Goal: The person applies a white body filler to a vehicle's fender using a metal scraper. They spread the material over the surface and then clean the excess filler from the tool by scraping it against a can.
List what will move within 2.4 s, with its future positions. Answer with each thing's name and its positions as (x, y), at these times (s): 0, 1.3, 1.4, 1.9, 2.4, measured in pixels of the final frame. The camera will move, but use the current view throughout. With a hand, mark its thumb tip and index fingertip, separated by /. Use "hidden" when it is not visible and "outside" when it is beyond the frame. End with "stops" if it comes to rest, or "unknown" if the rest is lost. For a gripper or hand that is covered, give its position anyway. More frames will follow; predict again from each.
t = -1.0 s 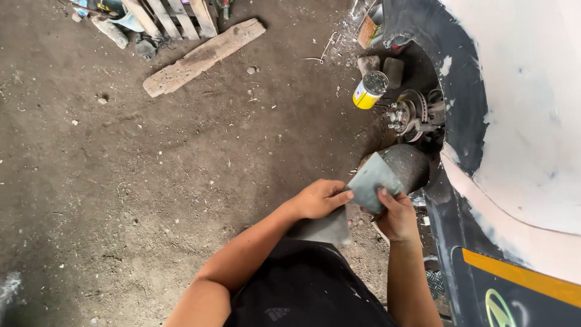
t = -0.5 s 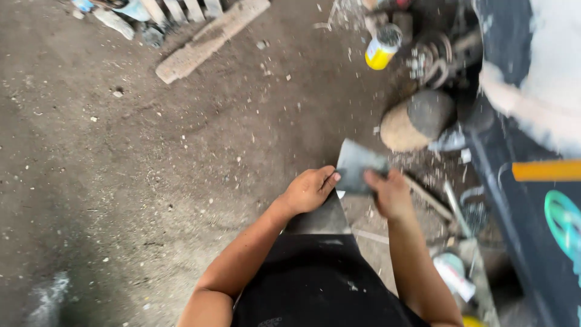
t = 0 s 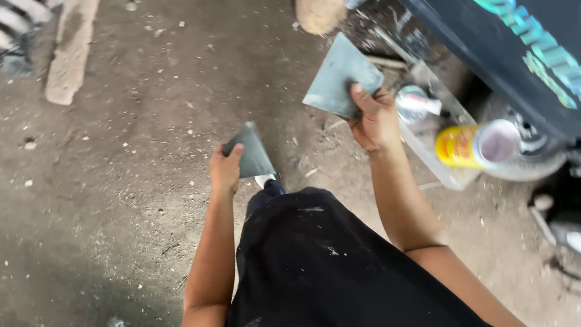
wide gray-green metal scraper: (251, 153) (430, 176) (434, 168) (442, 172) (453, 182)
smaller gray metal scraper: (341, 78) (534, 181) (519, 153) (478, 135) (470, 149)
left hand: (241, 145)/(238, 142) (422, 171)/(417, 165) (427, 167)/(423, 162) (435, 172)/(431, 165) (446, 179)/(442, 171)
right hand: (358, 87)/(354, 79) (537, 187)/(536, 179) (524, 163)/(523, 156) (479, 148)/(473, 145) (477, 153)/(472, 147)

